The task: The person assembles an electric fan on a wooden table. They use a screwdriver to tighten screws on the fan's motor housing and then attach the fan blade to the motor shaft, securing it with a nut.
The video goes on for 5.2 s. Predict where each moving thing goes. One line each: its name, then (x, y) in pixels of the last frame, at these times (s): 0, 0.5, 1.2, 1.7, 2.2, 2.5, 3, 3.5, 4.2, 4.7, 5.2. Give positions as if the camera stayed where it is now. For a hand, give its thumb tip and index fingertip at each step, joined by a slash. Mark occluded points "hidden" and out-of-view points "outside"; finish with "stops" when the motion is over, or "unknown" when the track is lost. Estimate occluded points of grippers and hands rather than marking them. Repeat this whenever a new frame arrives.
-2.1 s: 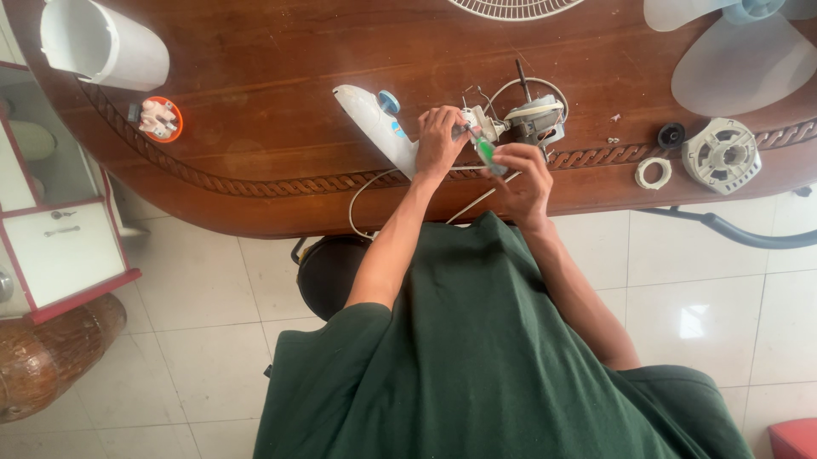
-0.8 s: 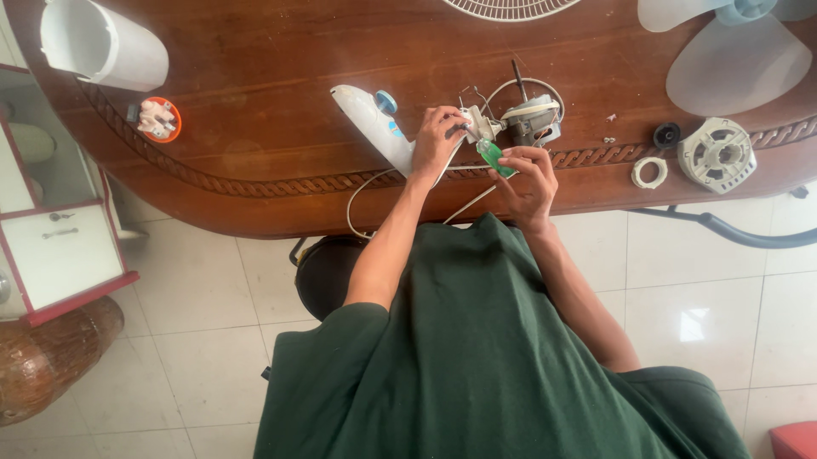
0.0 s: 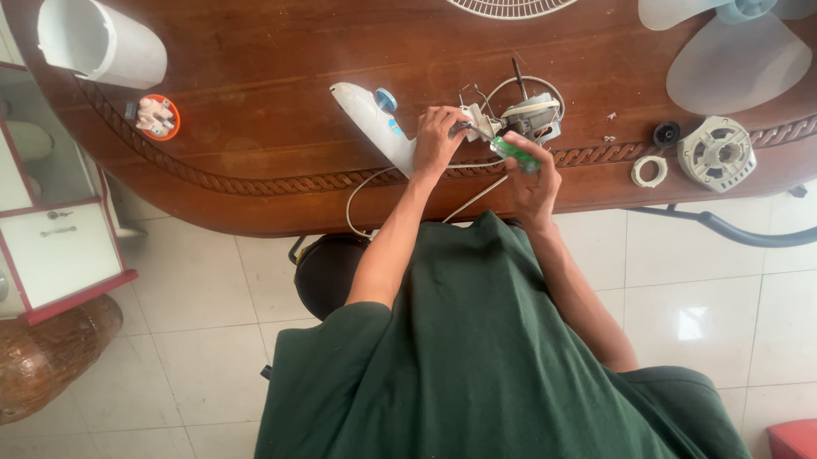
green-handled screwdriver: (502, 147) (520, 148) (542, 162) (559, 181) (577, 195) (588, 195) (631, 193) (649, 187) (640, 186) (644, 186) (653, 185)
short metal pin: hidden (466, 126) (475, 139) (500, 163) (551, 166) (570, 152) (623, 139) (642, 127) (641, 128) (639, 129) (648, 126)
left hand: (470, 132)/(467, 120) (471, 132)/(469, 121) (479, 144)/(478, 136) (502, 169)/(503, 160) (539, 171)/(549, 161) (561, 160)/(554, 146) (613, 147)/(600, 140) (629, 138)/(620, 137) (631, 149)/(620, 136) (627, 158)/(621, 137) (638, 159)/(629, 135)
right hand: (508, 157)/(519, 139) (543, 158)/(550, 142) (582, 172)/(593, 159) (606, 189)/(604, 182) (622, 210)/(614, 204) (627, 215)/(612, 213) (658, 223)/(649, 215) (663, 217)/(649, 210) (653, 214)/(641, 208) (657, 213)/(643, 209) (667, 212)/(656, 197)

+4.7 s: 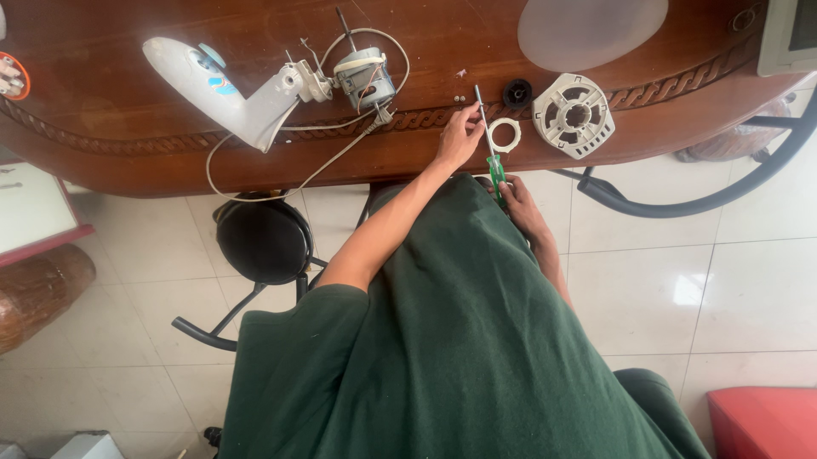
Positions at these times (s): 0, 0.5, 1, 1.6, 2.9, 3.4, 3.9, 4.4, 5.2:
green-handled screwdriver: (493, 156) (494, 154) (495, 154) (483, 153) (428, 120) (423, 120) (418, 124) stops
white fan stand with motor: (269, 106) (269, 106) (269, 106) (269, 106) (269, 106) (281, 124) (298, 122) stops
left hand: (483, 125)/(478, 103) (487, 127)/(481, 101) (489, 122)/(481, 101) (484, 130)/(464, 101) (343, 127)/(350, 117) (305, 126)/(281, 101) (316, 129)/(287, 88) (313, 125)/(285, 88) (310, 124)/(285, 90)
right hand: (502, 184)/(498, 179) (505, 183)/(502, 167) (509, 182)/(503, 168) (498, 179)/(492, 163) (418, 155)/(437, 139) (414, 153)/(432, 138) (350, 128)/(361, 115) (333, 98)/(333, 101) (327, 94)/(329, 94)

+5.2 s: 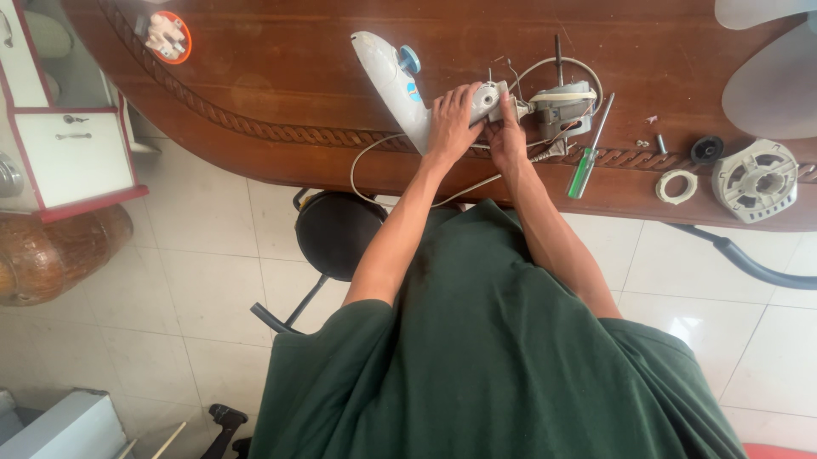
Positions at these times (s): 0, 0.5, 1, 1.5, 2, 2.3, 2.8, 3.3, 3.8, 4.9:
left hand: (482, 123)/(477, 83) (483, 120)/(472, 80) (481, 124)/(475, 89) (479, 127)/(478, 91) (474, 124)/(472, 88) (477, 121)/(467, 85) (488, 117)/(470, 87) (491, 122)/(469, 95) (483, 129)/(467, 93) (474, 134)/(469, 101)

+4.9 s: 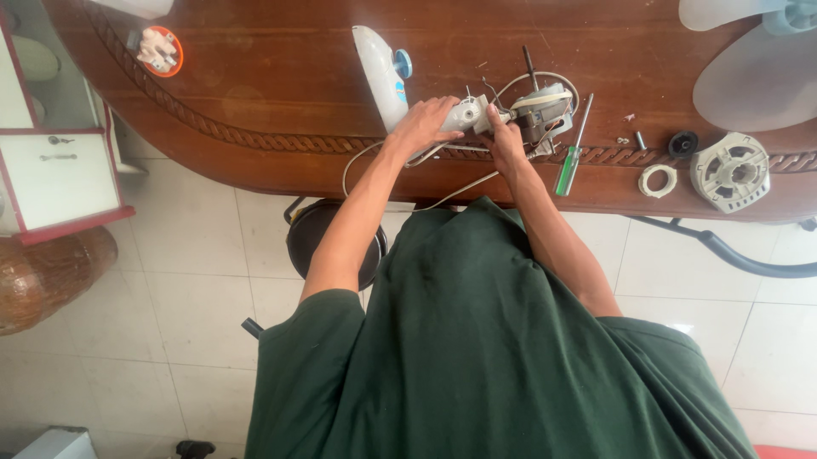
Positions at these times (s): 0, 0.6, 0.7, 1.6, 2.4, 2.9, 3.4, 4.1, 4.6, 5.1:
left hand: (463, 135)/(457, 104) (462, 137)/(449, 101) (462, 136)/(449, 101) (460, 135)/(448, 102) (467, 128)/(445, 98) (466, 135)/(448, 101) (462, 132)/(449, 98) (401, 108)/(378, 95) (358, 104)/(369, 104) (370, 84)/(385, 76)
right hand: (493, 107)/(484, 110) (496, 109)/(493, 106) (496, 109)/(492, 107) (495, 108)/(487, 109) (506, 100)/(486, 109) (503, 106)/(486, 118) (501, 112)/(491, 119) (541, 121)/(584, 89) (517, 140)/(578, 88) (523, 134)/(578, 88)

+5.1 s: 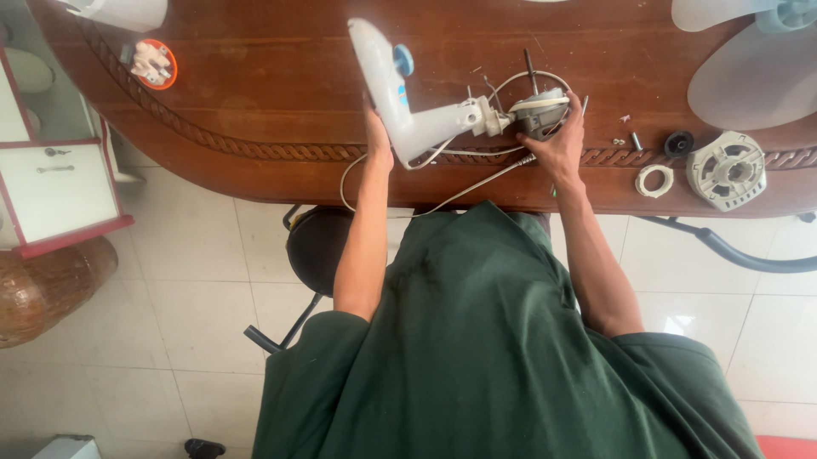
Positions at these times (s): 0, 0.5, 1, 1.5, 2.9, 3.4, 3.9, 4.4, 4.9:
green-handled screwdriver: (583, 112) (583, 112) (583, 112) (583, 112) (575, 147) (613, 152) (701, 163) (743, 138) (695, 123)
white fan stand with motor: (435, 125) (446, 103) (458, 84) (458, 74) (521, 69) (523, 66) (517, 71) (518, 62) (519, 53)
left hand: (365, 91)/(379, 82) (396, 74)/(414, 78) (424, 86)/(453, 83) (449, 102)/(465, 92) (491, 93)/(511, 93) (489, 96)/(506, 101) (487, 72)/(500, 74) (528, 91)/(522, 75) (538, 92)/(524, 79)
right hand: (519, 137)/(573, 91) (521, 138)/(572, 99) (500, 138)/(533, 110) (502, 145)/(528, 118) (545, 176)/(556, 161) (597, 156)/(605, 143) (666, 141)/(688, 112) (728, 143)/outside (678, 160)/(757, 160)

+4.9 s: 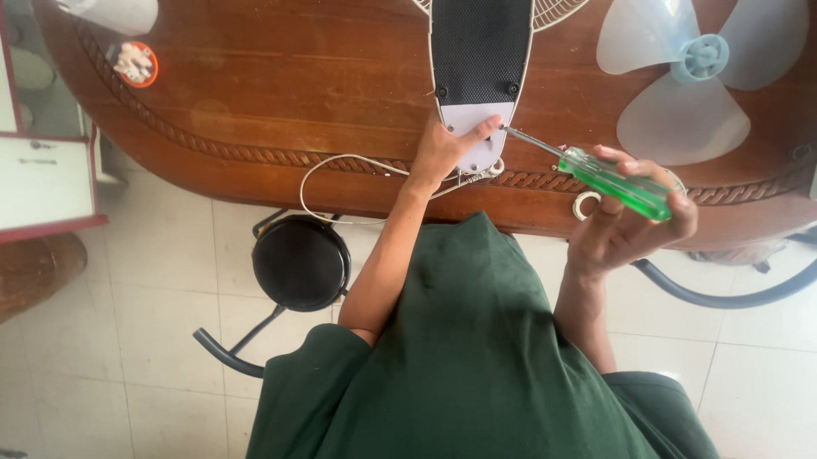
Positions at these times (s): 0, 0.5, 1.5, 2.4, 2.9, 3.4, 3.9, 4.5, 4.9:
green-handled screwdriver: (581, 163) (568, 170) (597, 204) (600, 191) (602, 189) (603, 175) (607, 170) (601, 179) (600, 182)
white fan stand with motor: (477, 87) (483, 87) (518, 86) (517, 86) (523, 83) (536, 82) stops
left hand: (497, 122)/(486, 109) (503, 127)/(496, 110) (528, 145)/(514, 120) (532, 140)/(521, 129) (535, 137)/(519, 120) (547, 126)/(526, 103) stops
right hand: (612, 190)/(672, 194) (578, 198)/(624, 200) (540, 219)/(600, 223) (570, 212)/(622, 209) (578, 218)/(619, 210) (639, 246)/(624, 218) (670, 213)/(625, 223) (664, 254)/(627, 225) (676, 224)/(619, 243)

